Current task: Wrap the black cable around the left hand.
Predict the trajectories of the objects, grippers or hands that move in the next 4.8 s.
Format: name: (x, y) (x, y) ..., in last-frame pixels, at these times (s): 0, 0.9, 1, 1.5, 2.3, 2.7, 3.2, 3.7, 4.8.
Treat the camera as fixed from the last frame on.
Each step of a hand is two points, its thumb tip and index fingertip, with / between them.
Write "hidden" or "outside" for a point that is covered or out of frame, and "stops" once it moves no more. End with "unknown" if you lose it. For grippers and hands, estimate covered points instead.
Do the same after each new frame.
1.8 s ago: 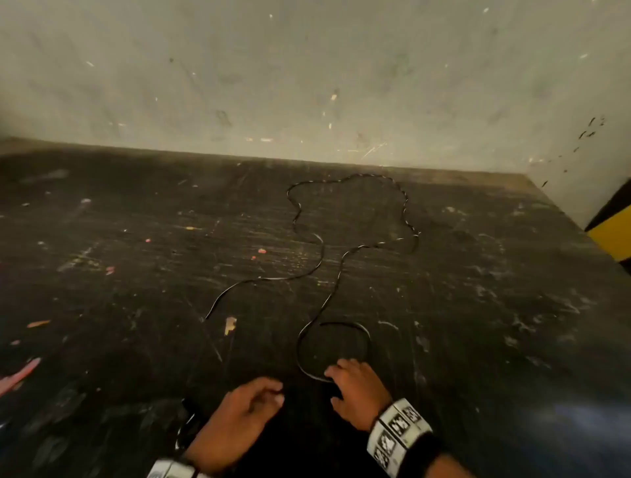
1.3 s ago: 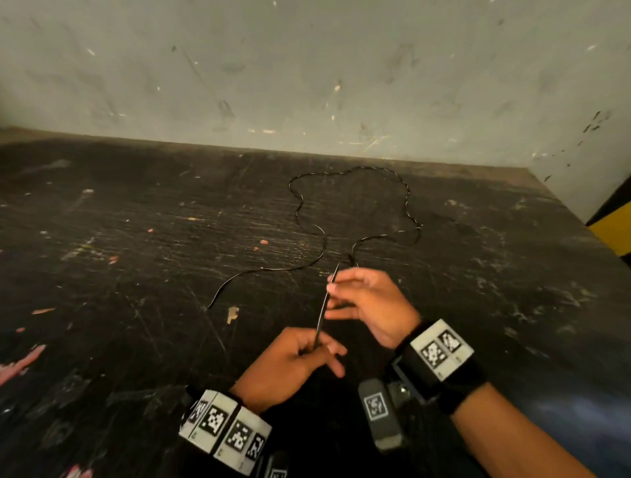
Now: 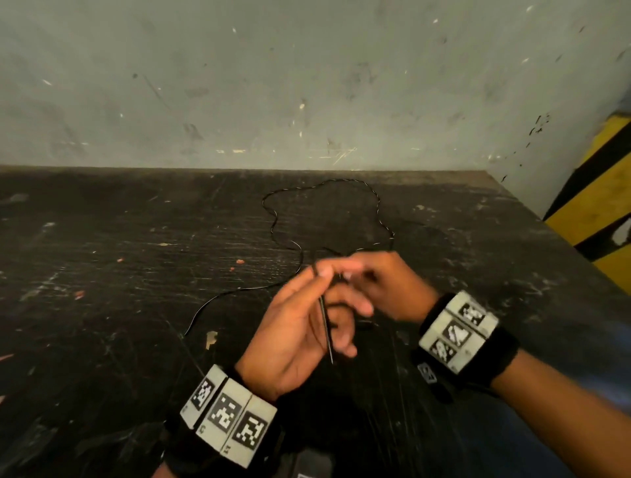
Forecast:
black cable: (317, 266) (297, 321) (295, 327) (325, 284) (313, 271) (308, 290) (310, 288) (302, 265) (293, 240)
left hand: (333, 270)/(365, 271) (285, 259)/(311, 235) (296, 275)/(325, 254) (314, 271)/(368, 267) (316, 284)/(330, 243) (272, 258)/(360, 240) (312, 284)/(338, 249) (231, 208)/(355, 197) (222, 183)/(317, 172)
right hand: (346, 274)/(343, 283) (332, 348)/(336, 351) (328, 339)/(334, 343) (334, 234)/(345, 237) (325, 341)/(339, 339) (345, 247)/(369, 263) (330, 298)/(319, 288) (331, 263)/(329, 273) (315, 289)/(318, 308)

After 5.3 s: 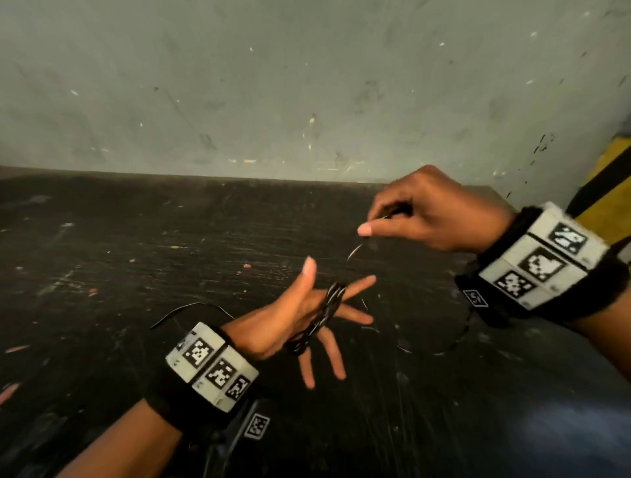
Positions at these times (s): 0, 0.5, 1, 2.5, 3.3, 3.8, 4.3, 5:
black cable: (318, 317) (305, 251) (325, 302) (323, 238) (318, 293) (309, 251) (312, 318) (302, 272)
left hand: (314, 255)/(378, 274) (271, 201)/(309, 189) (310, 240)/(386, 258) (278, 185)/(337, 176) (294, 223)/(390, 246) (293, 193)/(307, 187) (305, 262)/(368, 263) (297, 212)/(309, 200)
right hand: (354, 232)/(365, 236) (312, 331)/(309, 328) (359, 230)/(383, 238) (340, 303)/(351, 308) (377, 231)/(389, 248) (322, 322)/(329, 323) (361, 230)/(387, 230) (304, 316)/(310, 318)

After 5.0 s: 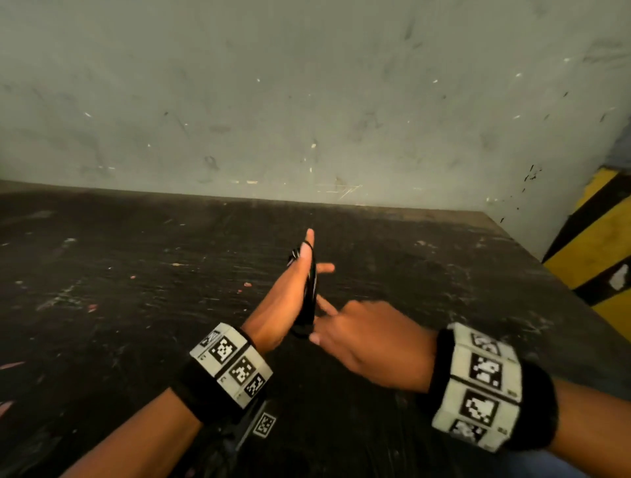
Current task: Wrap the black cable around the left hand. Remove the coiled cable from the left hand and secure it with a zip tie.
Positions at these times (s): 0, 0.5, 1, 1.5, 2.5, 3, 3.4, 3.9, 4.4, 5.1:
black cable: (309, 291) (300, 343) (213, 386) (103, 445) (99, 444) (125, 414) (109, 393) (113, 377) (116, 379) (120, 391)
black tie strap: hidden hidden hidden hidden (122, 389) (147, 357) (134, 341) (125, 353) (127, 328) (137, 334)
left hand: (306, 234)/(315, 222) (289, 293)/(334, 353) (220, 324)/(219, 370) (114, 387)/(108, 421) (128, 392)/(123, 414) (131, 374)/(114, 401) (123, 350)/(110, 367) (116, 324)/(119, 336) (118, 326)/(118, 329) (137, 332)/(130, 365)
right hand: (311, 333)/(315, 335) (309, 328)/(294, 300) (217, 338)/(233, 352) (108, 398)/(121, 405) (130, 392)/(126, 395) (159, 351)/(154, 348) (141, 351)/(141, 336) (101, 365)/(107, 359) (123, 350)/(121, 354) (123, 358)/(122, 352)

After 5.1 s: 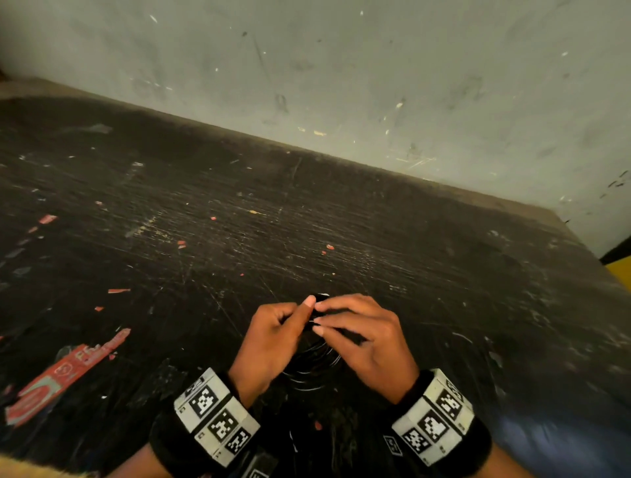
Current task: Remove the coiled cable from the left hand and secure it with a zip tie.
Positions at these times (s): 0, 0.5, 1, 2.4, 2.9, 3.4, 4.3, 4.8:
black cable: (312, 357) (317, 358) (307, 367) (266, 399) (249, 401) (283, 360) (297, 353) (283, 359)
black tie strap: (320, 301) (319, 309) (315, 319) hidden hidden hidden hidden hidden
black tie strap: hidden hidden hidden hidden (297, 417) (301, 361) (311, 334) (298, 336)
left hand: (313, 298)/(308, 330) (326, 324)/(321, 339) (321, 330)/(309, 356) (268, 342)/(261, 365) (258, 346)/(251, 359) (298, 354)/(287, 317) (290, 321)/(296, 304) (288, 303)/(296, 312)
right hand: (317, 325)/(313, 318) (323, 312)/(323, 314) (319, 318)/(321, 299) (282, 378)/(282, 384) (304, 421)/(301, 426) (304, 365)/(300, 361) (310, 348)/(306, 340) (300, 351)/(293, 346)

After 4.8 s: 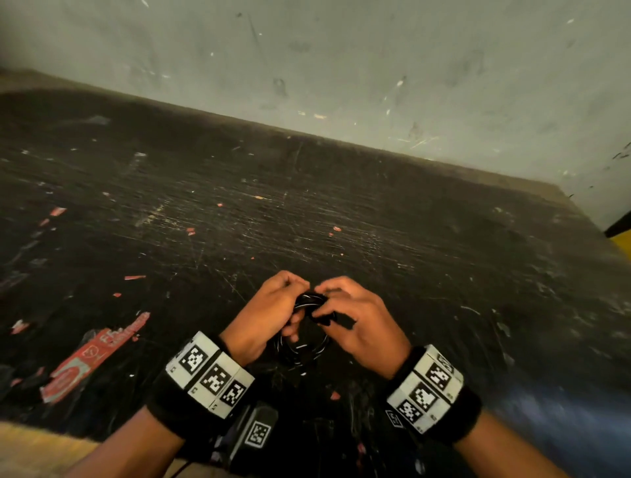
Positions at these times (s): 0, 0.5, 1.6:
black cable: (304, 330) (313, 329) (349, 350)
black tie strap: (317, 309) (317, 293) (348, 303)
left hand: (306, 278)/(313, 287) (308, 281)/(302, 288) (345, 301)/(348, 324)
right hand: (320, 323)/(313, 318) (326, 316)/(319, 311) (357, 307)/(358, 304)

